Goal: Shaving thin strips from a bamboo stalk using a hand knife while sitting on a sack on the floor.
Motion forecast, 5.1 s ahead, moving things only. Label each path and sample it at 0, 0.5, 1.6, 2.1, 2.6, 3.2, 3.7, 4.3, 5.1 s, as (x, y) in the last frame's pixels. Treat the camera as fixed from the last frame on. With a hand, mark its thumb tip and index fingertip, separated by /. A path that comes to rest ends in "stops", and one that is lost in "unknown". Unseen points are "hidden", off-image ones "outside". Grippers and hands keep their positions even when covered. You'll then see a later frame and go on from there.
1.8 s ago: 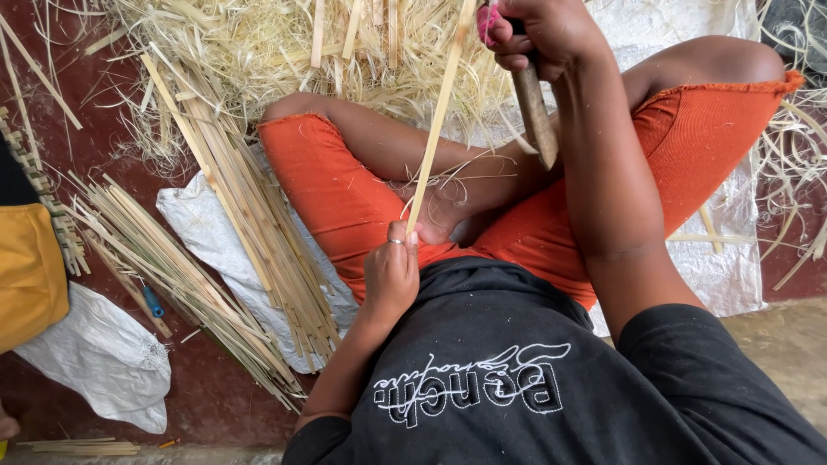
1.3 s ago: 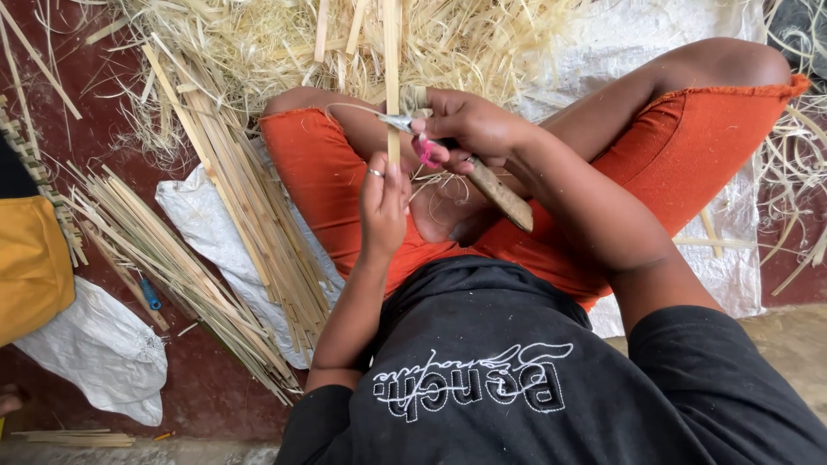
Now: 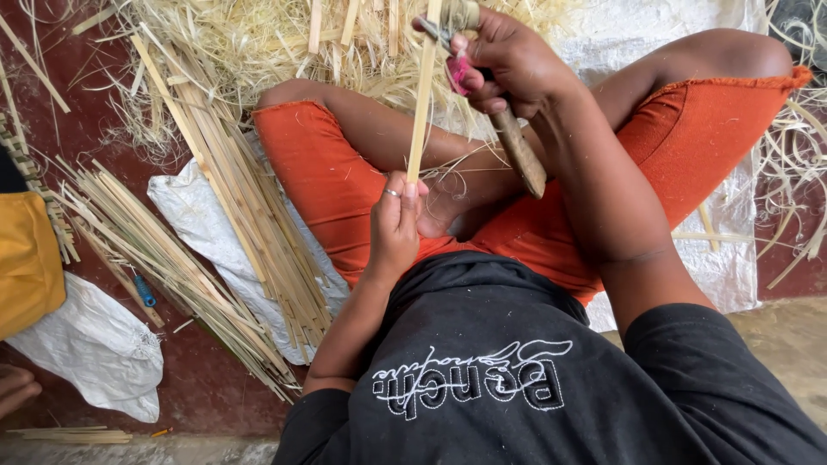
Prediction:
wooden-handled knife: (492, 103) (501, 84) (519, 68) hidden hidden (451, 142) (452, 148) (454, 151) (512, 61)
long flat bamboo strip: (426, 71) (430, 90) (457, 64) (452, 103) (348, 89) (386, 126) (378, 126) (376, 136) (418, 116)
left hand: (408, 185)/(423, 195) (406, 212)/(419, 222) (423, 171)/(436, 172) (390, 228)/(404, 228) (337, 221)/(349, 219) (384, 185)/(392, 174) (383, 114)/(386, 122) (381, 136)/(384, 141) (388, 202)/(391, 203)
right hand: (450, 62)/(444, 51) (461, 23)/(478, 50) (506, 0)/(514, 10) unknown

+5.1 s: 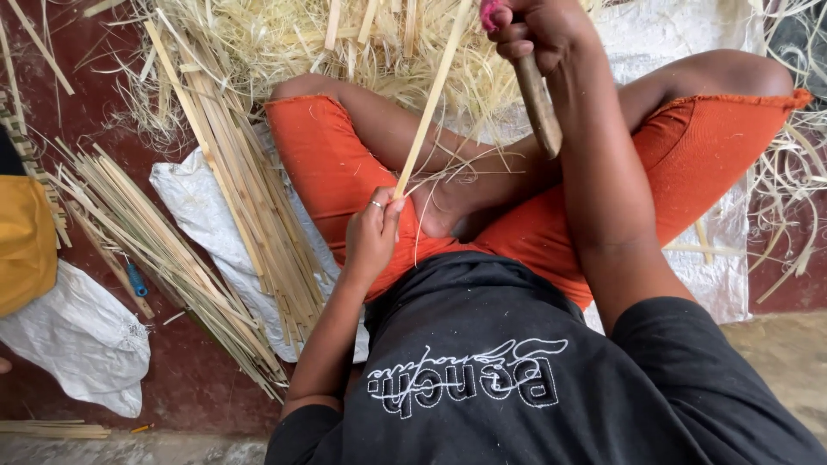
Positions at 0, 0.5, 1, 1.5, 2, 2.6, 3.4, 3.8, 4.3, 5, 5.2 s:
wooden-handled knife: (523, 65) (494, 108) (465, 151) (468, 161) (471, 154) (515, 89) (468, 143) (469, 145) (482, 128) (490, 112) (513, 77)
long flat bamboo strip: (429, 114) (359, 140) (390, 133) (407, 121) (410, 121) (437, 128) (405, 129) (402, 128) (411, 128) (418, 128) (429, 133)
left hand: (396, 197)/(398, 199) (357, 205)/(362, 200) (389, 158)/(398, 144) (407, 134)/(414, 127) (408, 135)/(420, 139) (423, 178)/(433, 181) (403, 142)/(415, 145) (400, 142)/(412, 144) (410, 150)/(421, 154) (419, 141)/(423, 157) (424, 155)/(429, 171)

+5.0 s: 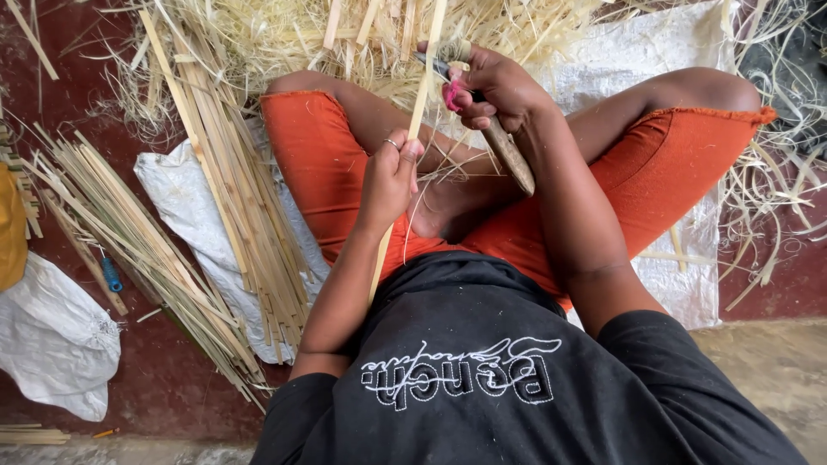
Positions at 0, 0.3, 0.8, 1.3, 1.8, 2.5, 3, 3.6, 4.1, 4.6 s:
wooden-handled knife: (485, 119) (508, 87) (519, 72) (472, 147) (479, 146) (521, 105) (524, 108) (527, 112) (483, 152) (478, 165)
long flat bamboo strip: (415, 129) (425, 135) (365, 90) (411, 132) (413, 131) (430, 130) (414, 141) (433, 140) (420, 133) (419, 136)
left hand: (415, 141)/(418, 158) (419, 156)/(423, 172) (368, 105)/(373, 91) (420, 114)/(418, 119) (421, 126)/(422, 126) (431, 140)/(436, 136) (413, 154)/(424, 141) (419, 165)/(438, 150) (416, 151)/(414, 112) (417, 140)/(428, 137)
right hand: (455, 89)/(421, 51) (473, 43)/(474, 33) (529, 8)/(529, 11) (440, 117)/(421, 90) (442, 116)/(413, 83) (487, 54)/(498, 68) unknown

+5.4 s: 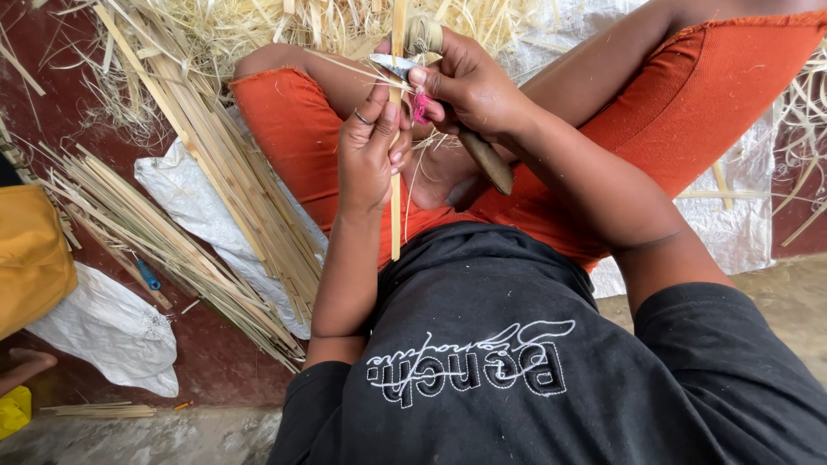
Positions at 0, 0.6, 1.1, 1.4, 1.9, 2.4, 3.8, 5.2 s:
wooden-handled knife: (459, 123) (465, 113) (463, 109) (470, 99) (505, 72) (463, 126) (510, 66) (458, 112)
long flat bamboo strip: (397, 97) (404, 90) (414, 83) (412, 86) (414, 91) (395, 88) (419, 101) (405, 89)
left hand: (395, 113)/(388, 80) (402, 110)/(393, 70) (416, 111)/(404, 68) (411, 113)/(400, 70) (408, 125)/(404, 83) (394, 101)/(388, 52) (416, 133)/(412, 88) (404, 110)/(396, 65)
right hand: (405, 74)/(385, 52) (417, 62)/(388, 32) (418, 40)/(419, 51) (425, 49)/(399, 15) (482, 3)/(476, 21) (416, 82)/(392, 29) outside/(494, 11) (415, 56)/(390, 25)

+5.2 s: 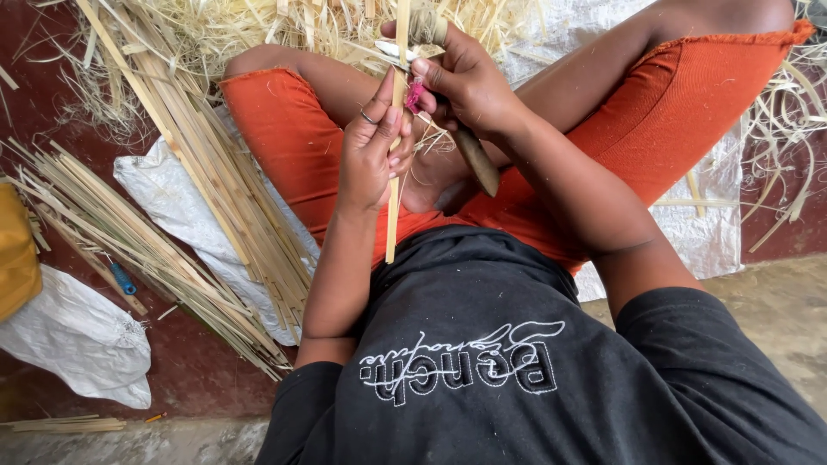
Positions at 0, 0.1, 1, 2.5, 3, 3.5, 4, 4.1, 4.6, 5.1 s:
wooden-handled knife: (451, 116) (453, 116) hidden (468, 91) (455, 116) (473, 79) outside (492, 59) (456, 111) (451, 111)
long flat bamboo strip: (398, 93) (397, 92) (382, 87) (403, 69) (386, 80) (394, 85) (397, 78) (383, 79) (381, 89) (377, 91)
left hand: (397, 114)/(390, 69) (399, 116)/(391, 70) (376, 133)/(370, 89) (399, 105)/(402, 56) (387, 94)/(400, 75) (391, 115)/(407, 115) (386, 136)/(404, 133) (376, 124)/(396, 116) (380, 114)/(398, 119) (375, 121)/(385, 137)

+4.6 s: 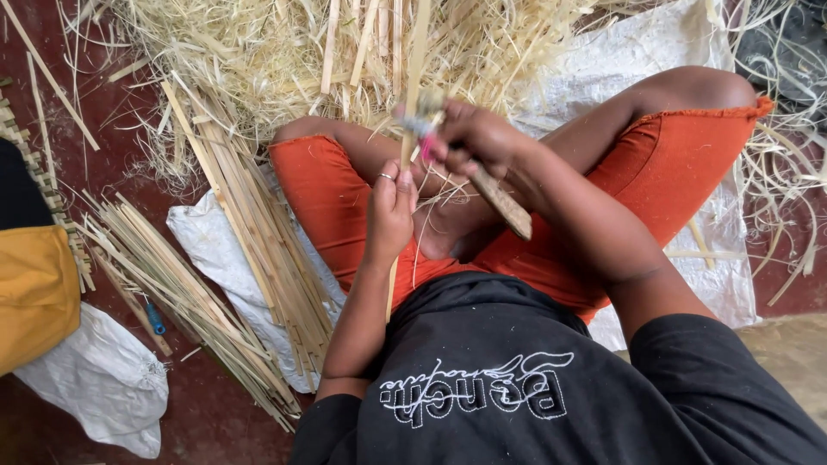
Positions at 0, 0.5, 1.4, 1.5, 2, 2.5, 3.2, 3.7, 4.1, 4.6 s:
wooden-handled knife: (470, 171) (466, 171) (519, 91) (490, 142) (470, 182) (473, 174) (489, 146) (496, 136) (487, 152) (538, 100)
long flat bamboo strip: (406, 152) (403, 154) (400, 145) (399, 141) (407, 147) (412, 159) (424, 162) (433, 146) (425, 142) (438, 163)
left hand: (404, 173)/(420, 177) (401, 179)/(408, 192) (400, 173)/(400, 158) (395, 163)/(402, 153) (404, 163)/(407, 159) (408, 173)/(413, 158) (422, 185)/(425, 177) (424, 179)/(433, 174) (412, 190)/(422, 184) (419, 202)/(427, 198)
right hand: (436, 134)/(420, 108) (430, 139)/(398, 111) (504, 41)/(502, 20) (457, 104)/(439, 59) (427, 156)/(407, 135) (435, 144)/(414, 124) (453, 116)/(430, 90) (458, 98)/(446, 79) (450, 111)/(433, 92) (512, 63)/(486, 19)

